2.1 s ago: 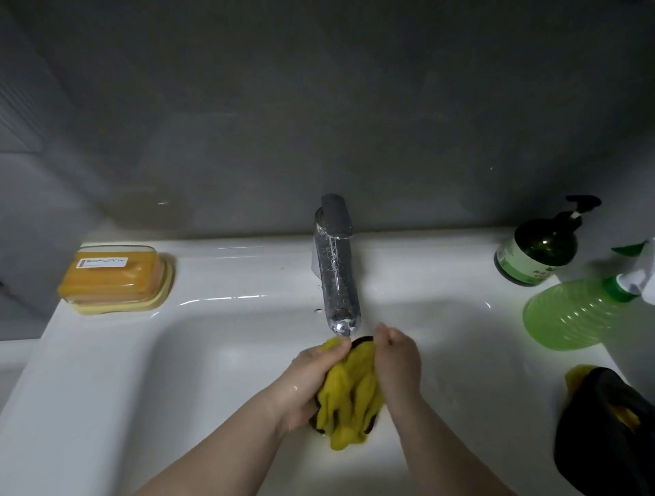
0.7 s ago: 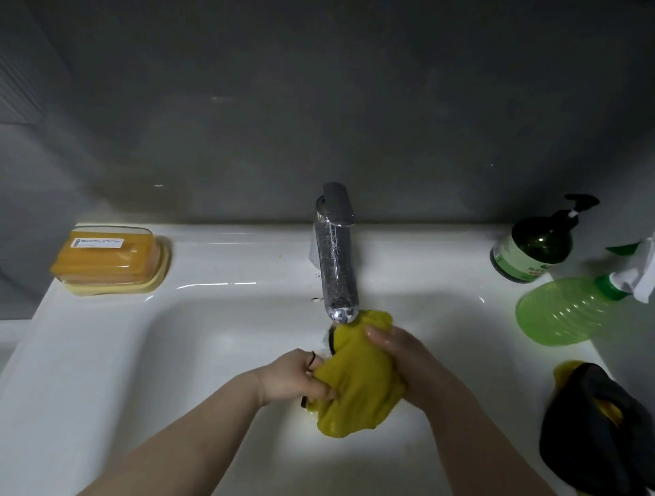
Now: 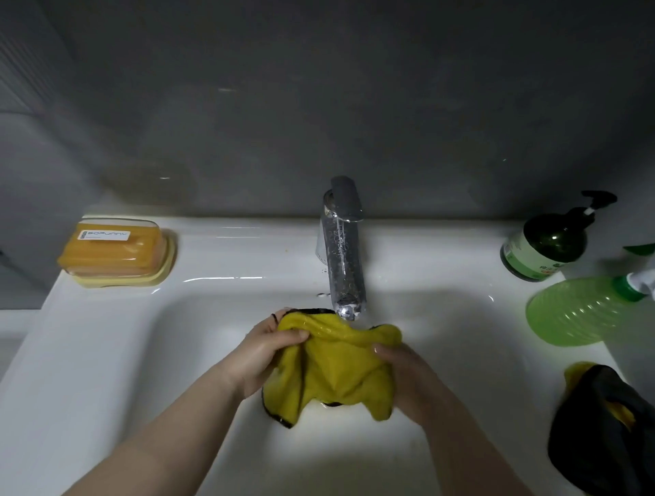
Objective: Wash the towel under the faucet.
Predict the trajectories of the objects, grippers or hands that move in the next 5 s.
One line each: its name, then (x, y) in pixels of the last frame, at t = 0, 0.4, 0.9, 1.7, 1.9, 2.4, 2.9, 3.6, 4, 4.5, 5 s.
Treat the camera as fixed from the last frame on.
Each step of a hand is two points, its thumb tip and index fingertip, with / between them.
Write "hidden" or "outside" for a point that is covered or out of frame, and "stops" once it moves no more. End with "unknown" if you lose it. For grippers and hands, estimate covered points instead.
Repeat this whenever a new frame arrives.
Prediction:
yellow and dark gray towel: (333, 363) (330, 385) (346, 373) (352, 389) (349, 389) (355, 368) (344, 364) (336, 373) (370, 373) (333, 363) (320, 350)
left hand: (318, 334)/(316, 323) (323, 309)/(340, 336) (365, 319)/(383, 339) (355, 368)/(346, 364) (346, 366)/(330, 349) (328, 386)/(289, 382) (308, 300)/(335, 326) (337, 307)/(345, 326) (321, 304)/(335, 325) (312, 296)/(313, 329) (285, 301)/(298, 303)
right hand: (353, 341)/(347, 343) (338, 308)/(332, 338) (363, 300)/(352, 330) (400, 346)/(415, 302) (362, 356)/(337, 329) (367, 315)/(366, 326) (352, 320)/(342, 325) (332, 299)/(327, 320) (312, 305)/(310, 330) (367, 296)/(366, 323) (384, 353)/(400, 354)

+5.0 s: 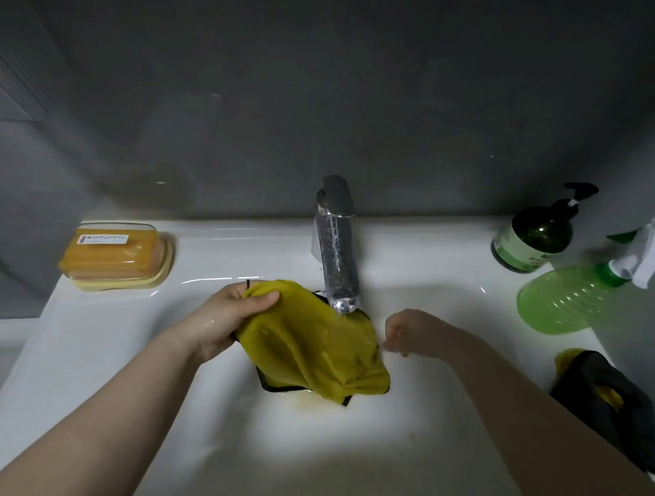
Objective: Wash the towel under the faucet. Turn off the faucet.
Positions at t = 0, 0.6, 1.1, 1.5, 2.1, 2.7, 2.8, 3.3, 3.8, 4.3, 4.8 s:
yellow and dark gray towel: (315, 343) (293, 368) (301, 345) (328, 345) (302, 376) (280, 390) (282, 399) (272, 371) (266, 375) (274, 356) (270, 377)
left hand: (281, 296)/(293, 298) (289, 338)/(283, 347) (272, 308)/(272, 315) (288, 302)/(297, 322) (297, 340)/(312, 333) (265, 394)/(249, 316) (280, 405)/(296, 331) (251, 375)/(271, 317) (250, 374)/(275, 317) (297, 338)/(259, 331) (265, 300)/(278, 333)
right hand: (379, 346)/(394, 345) (309, 362)/(290, 362) (343, 320)/(354, 329) (364, 283)/(350, 301) (341, 394)/(359, 332) (286, 379)/(284, 347) (272, 387)/(272, 340) (321, 231)/(322, 190) (225, 440)/(267, 327) (261, 390)/(273, 374) (250, 401)/(248, 389)

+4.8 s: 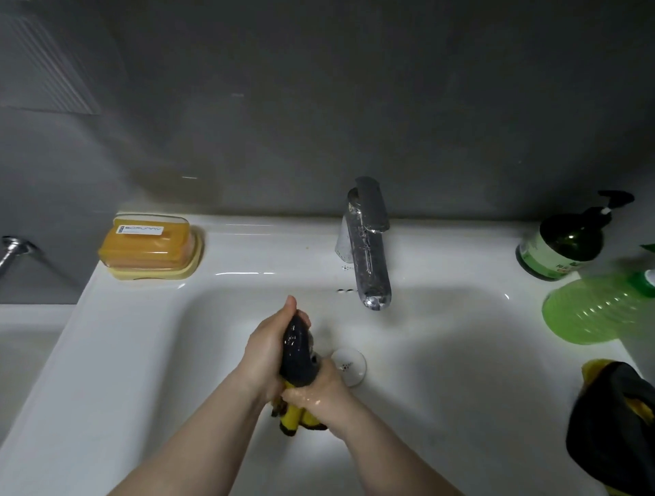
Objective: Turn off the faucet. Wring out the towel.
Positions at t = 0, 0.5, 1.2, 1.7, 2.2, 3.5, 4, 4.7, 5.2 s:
yellow and dark gray towel: (298, 370) (280, 399) (300, 399) (332, 436) (315, 391) (281, 412) (311, 426) (289, 365) (291, 361)
left hand: (295, 295)/(308, 327) (292, 345)/(289, 356) (294, 394)/(285, 384) (309, 416)/(316, 387) (286, 358)/(292, 375) (275, 343)/(268, 386) (297, 458)/(296, 423) (298, 371)/(287, 372) (288, 365)/(287, 352)
right hand: (277, 393)/(275, 382) (291, 388)/(302, 393) (315, 390)/(310, 379) (330, 470)/(302, 428) (340, 406)/(329, 378) (317, 405)/(324, 406) (339, 415)/(330, 418) (282, 416)/(277, 421) (282, 398)/(281, 397)

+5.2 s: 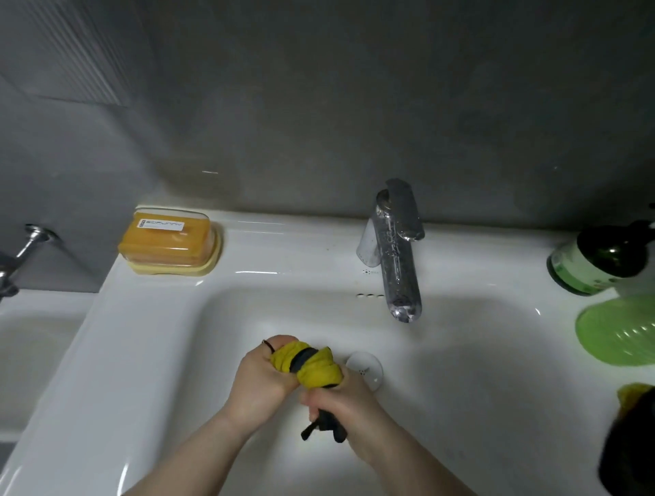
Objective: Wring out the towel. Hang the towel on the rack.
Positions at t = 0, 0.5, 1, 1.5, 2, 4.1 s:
yellow and dark gray towel: (311, 368) (316, 369) (318, 371) (306, 358) (300, 325) outside
left hand: (307, 372)/(308, 359) (306, 368)/(315, 360) (307, 393)/(305, 366) (277, 383)/(279, 354) (272, 372)/(269, 344) unknown
right hand: (301, 407)/(301, 406) (304, 414)/(319, 411) (329, 433)/(322, 380) (346, 389)/(331, 397) (343, 378)/(355, 335) unknown

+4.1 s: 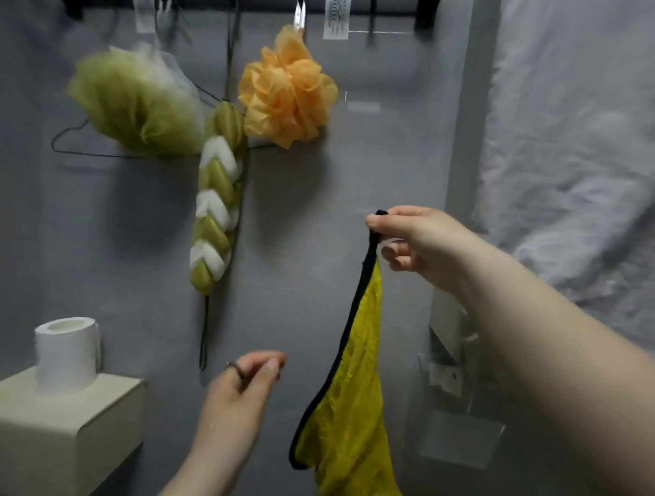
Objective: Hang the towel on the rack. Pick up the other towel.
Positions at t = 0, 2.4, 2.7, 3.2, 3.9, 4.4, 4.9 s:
yellow and dark gray towel: (348, 399) (357, 168) (342, 219) (342, 219) hidden hidden hidden
left hand: (270, 355)/(285, 358) (354, 19)/(364, 17) (382, 67)/(405, 42) (449, 420)/(463, 437) unknown
right hand: (361, 220)/(373, 226) (379, 29)/(378, 23) (386, 77)/(378, 84) (502, 389)/(493, 391) unknown

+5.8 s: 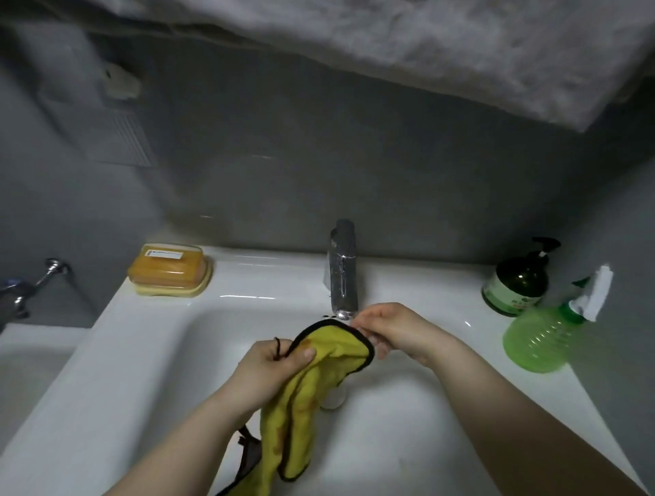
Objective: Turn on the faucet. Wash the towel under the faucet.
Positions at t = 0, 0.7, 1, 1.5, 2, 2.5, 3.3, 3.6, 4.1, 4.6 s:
stained yellow and dark gray towel: (302, 394) (278, 401) (281, 403) (283, 404) (303, 394) (336, 385) (339, 384) (342, 397) (337, 393) (331, 393)
left hand: (315, 347)/(307, 366) (281, 340)/(287, 355) (285, 341)/(293, 356) (292, 343)/(298, 357) (306, 352)/(318, 349) (267, 365)/(285, 358) (335, 322)/(357, 341) (336, 326)/(345, 338) stops
right hand: (350, 319)/(350, 328) (348, 241)/(339, 230) (343, 236)/(339, 229) (335, 236)/(336, 224) (319, 378)/(303, 398) (379, 338)/(364, 337) (348, 325)/(349, 334) (336, 318)/(334, 322) (328, 321)/(331, 323) (331, 328)/(328, 333)

